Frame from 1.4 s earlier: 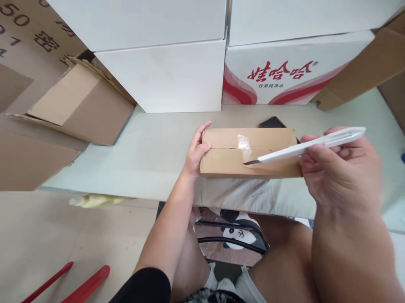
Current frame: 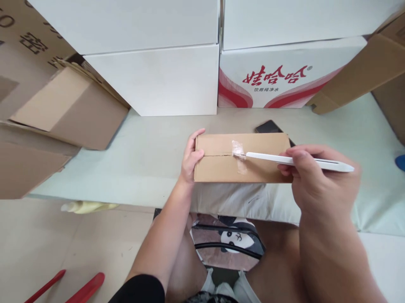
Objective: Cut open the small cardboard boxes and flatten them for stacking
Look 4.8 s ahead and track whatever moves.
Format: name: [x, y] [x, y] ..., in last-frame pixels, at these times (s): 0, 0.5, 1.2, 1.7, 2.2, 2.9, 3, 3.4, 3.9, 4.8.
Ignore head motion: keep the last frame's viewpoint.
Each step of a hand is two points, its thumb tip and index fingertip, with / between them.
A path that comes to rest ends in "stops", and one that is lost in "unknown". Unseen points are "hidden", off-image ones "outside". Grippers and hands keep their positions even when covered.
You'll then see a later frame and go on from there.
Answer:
small brown cardboard box: [242, 157] [241, 157] [242, 157] [232, 157] [229, 156] [230, 154] stops
white utility knife: [296, 162] [292, 161] [319, 161] [296, 155] [289, 152] hidden hidden hidden hidden hidden
left hand: [202, 150]/[202, 131] [201, 150]/[201, 131] [202, 150]/[202, 131] [189, 146]/[191, 136] [184, 154]/[183, 132] [186, 152]/[186, 134] [186, 150]/[185, 134] [187, 150]/[185, 135] [189, 147]/[184, 135] [188, 145]/[183, 136]
right hand: [287, 147]/[285, 155] [287, 149]/[288, 157] [332, 148]/[341, 160] [353, 154]/[316, 159] [336, 153]/[307, 156] unknown

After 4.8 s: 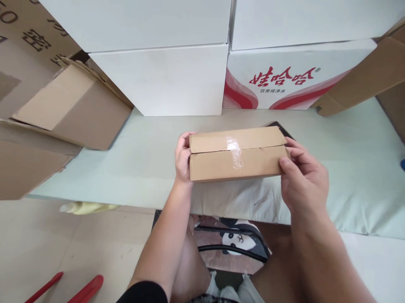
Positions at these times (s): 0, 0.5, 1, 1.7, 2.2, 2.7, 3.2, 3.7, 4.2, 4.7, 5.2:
right hand: [279, 157]/[276, 153] [273, 159]/[270, 157] [275, 163]/[267, 148] [274, 162]/[272, 141] [273, 162]/[273, 139] unknown

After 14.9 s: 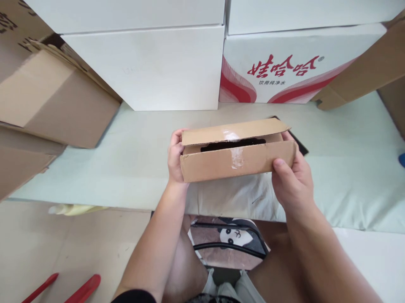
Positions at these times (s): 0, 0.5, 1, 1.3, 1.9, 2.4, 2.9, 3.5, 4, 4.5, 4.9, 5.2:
right hand: [272, 162]/[271, 138] [273, 162]/[273, 135] [272, 162]/[273, 136] [272, 162]/[271, 138] [272, 162]/[271, 139] [272, 163]/[272, 138] [273, 163]/[271, 138] [273, 162]/[272, 138] [272, 163]/[271, 139] [273, 163]/[271, 139] [273, 162]/[276, 131] [272, 162]/[276, 132]

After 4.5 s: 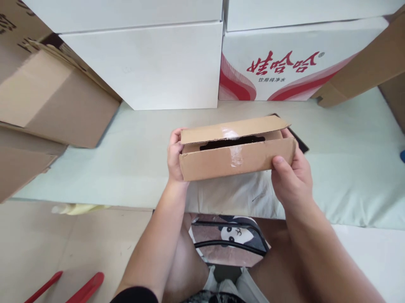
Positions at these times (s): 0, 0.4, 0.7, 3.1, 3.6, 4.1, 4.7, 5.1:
small brown cardboard box: [236, 149] [234, 149] [235, 149] [238, 157] [231, 149] [246, 149] [242, 140] [264, 138]
left hand: [184, 139]/[184, 133] [184, 136]/[185, 133] [181, 135]/[185, 133] [173, 162]/[184, 142] [181, 138]/[182, 128] [217, 210]/[209, 155] [180, 141]/[201, 143] [208, 147]/[222, 150]
right hand: [272, 160]/[270, 136] [272, 159]/[275, 128] [271, 159]/[275, 129] [298, 170]/[281, 159] [262, 165]/[270, 143] [269, 157]/[273, 141] [277, 160]/[279, 131] [300, 155]/[278, 130]

